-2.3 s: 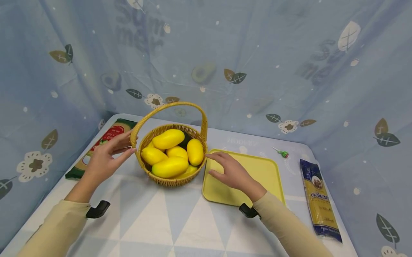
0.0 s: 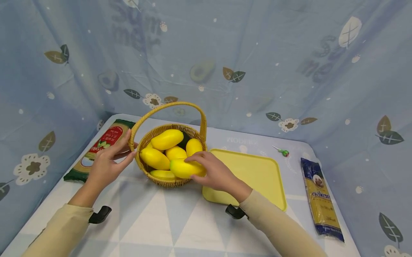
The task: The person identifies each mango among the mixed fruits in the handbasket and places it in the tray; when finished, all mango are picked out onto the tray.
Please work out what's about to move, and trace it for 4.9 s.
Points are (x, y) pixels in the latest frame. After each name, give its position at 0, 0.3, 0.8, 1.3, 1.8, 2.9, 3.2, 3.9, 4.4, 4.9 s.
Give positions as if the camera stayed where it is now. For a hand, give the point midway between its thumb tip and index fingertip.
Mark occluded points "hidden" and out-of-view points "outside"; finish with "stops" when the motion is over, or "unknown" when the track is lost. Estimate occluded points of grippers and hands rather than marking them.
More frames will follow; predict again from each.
yellow mango with green tip: (187, 168) (202, 168) (223, 165) (226, 163) (224, 161) (222, 160) (222, 160) (221, 155) stops
right hand: (186, 170) (201, 169) (222, 167) (225, 164) (223, 161) (220, 160) (219, 160) (219, 156) (203, 153) (181, 146)

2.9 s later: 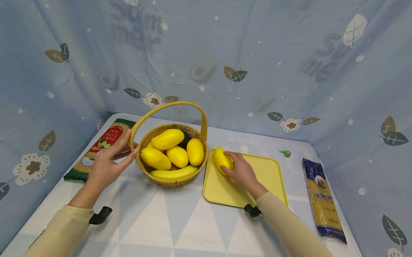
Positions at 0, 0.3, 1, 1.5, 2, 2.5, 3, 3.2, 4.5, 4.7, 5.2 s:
yellow mango: (167, 139) (167, 139) (167, 139) (167, 139) (167, 139) (167, 140) (166, 141) (166, 141) (177, 145) (183, 146) (206, 152)
right hand: (221, 160) (220, 160) (220, 156) (203, 153) (182, 146) (168, 141) (165, 142) (167, 141) (176, 145) (182, 146) (205, 152)

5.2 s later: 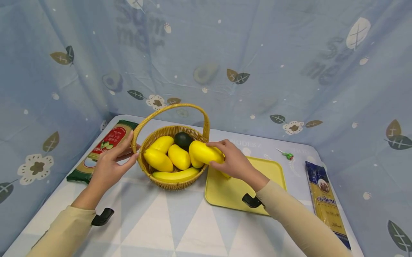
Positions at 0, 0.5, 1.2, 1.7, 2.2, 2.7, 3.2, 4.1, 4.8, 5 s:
yellow mango: (207, 153) (233, 155) (251, 165) stops
right hand: (207, 154) (233, 158) (251, 167) (251, 166) (248, 163) (232, 162) (211, 160) (164, 157) (152, 158) (151, 158)

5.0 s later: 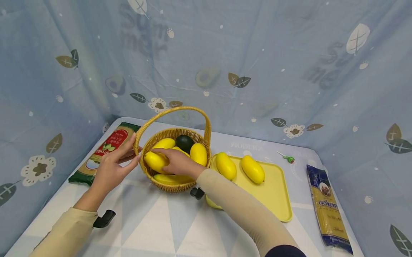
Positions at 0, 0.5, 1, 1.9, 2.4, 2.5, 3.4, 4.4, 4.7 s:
yellow mango: (158, 163) (158, 161) (165, 156) (192, 156) (208, 160) (212, 160) (268, 168) (276, 173) (277, 174)
right hand: (153, 160) (153, 160) (159, 156) (187, 156) (203, 159) (207, 159) (265, 166) (273, 169) (273, 169)

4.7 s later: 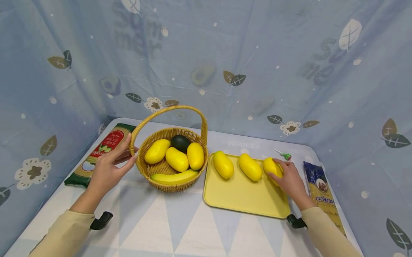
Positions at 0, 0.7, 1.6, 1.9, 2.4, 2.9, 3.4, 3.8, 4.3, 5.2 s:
yellow mango: (195, 156) (195, 156) (195, 156) (195, 156) (195, 156) (192, 156) (186, 165) (186, 165) (185, 167) (183, 169)
right hand: (270, 167) (269, 164) (234, 164) (218, 162) (194, 155) (186, 153) (181, 159) (181, 163) (179, 164) (178, 167)

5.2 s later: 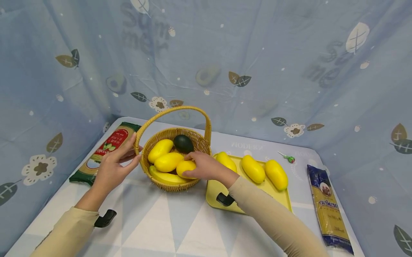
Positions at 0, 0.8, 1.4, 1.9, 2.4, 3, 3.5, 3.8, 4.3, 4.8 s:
yellow mango: (187, 169) (187, 170) (199, 166) (216, 170) (224, 187) (223, 190) stops
right hand: (182, 167) (185, 168) (199, 167) (216, 171) (223, 187) (221, 192) (221, 190) (221, 186) (212, 174) (192, 162)

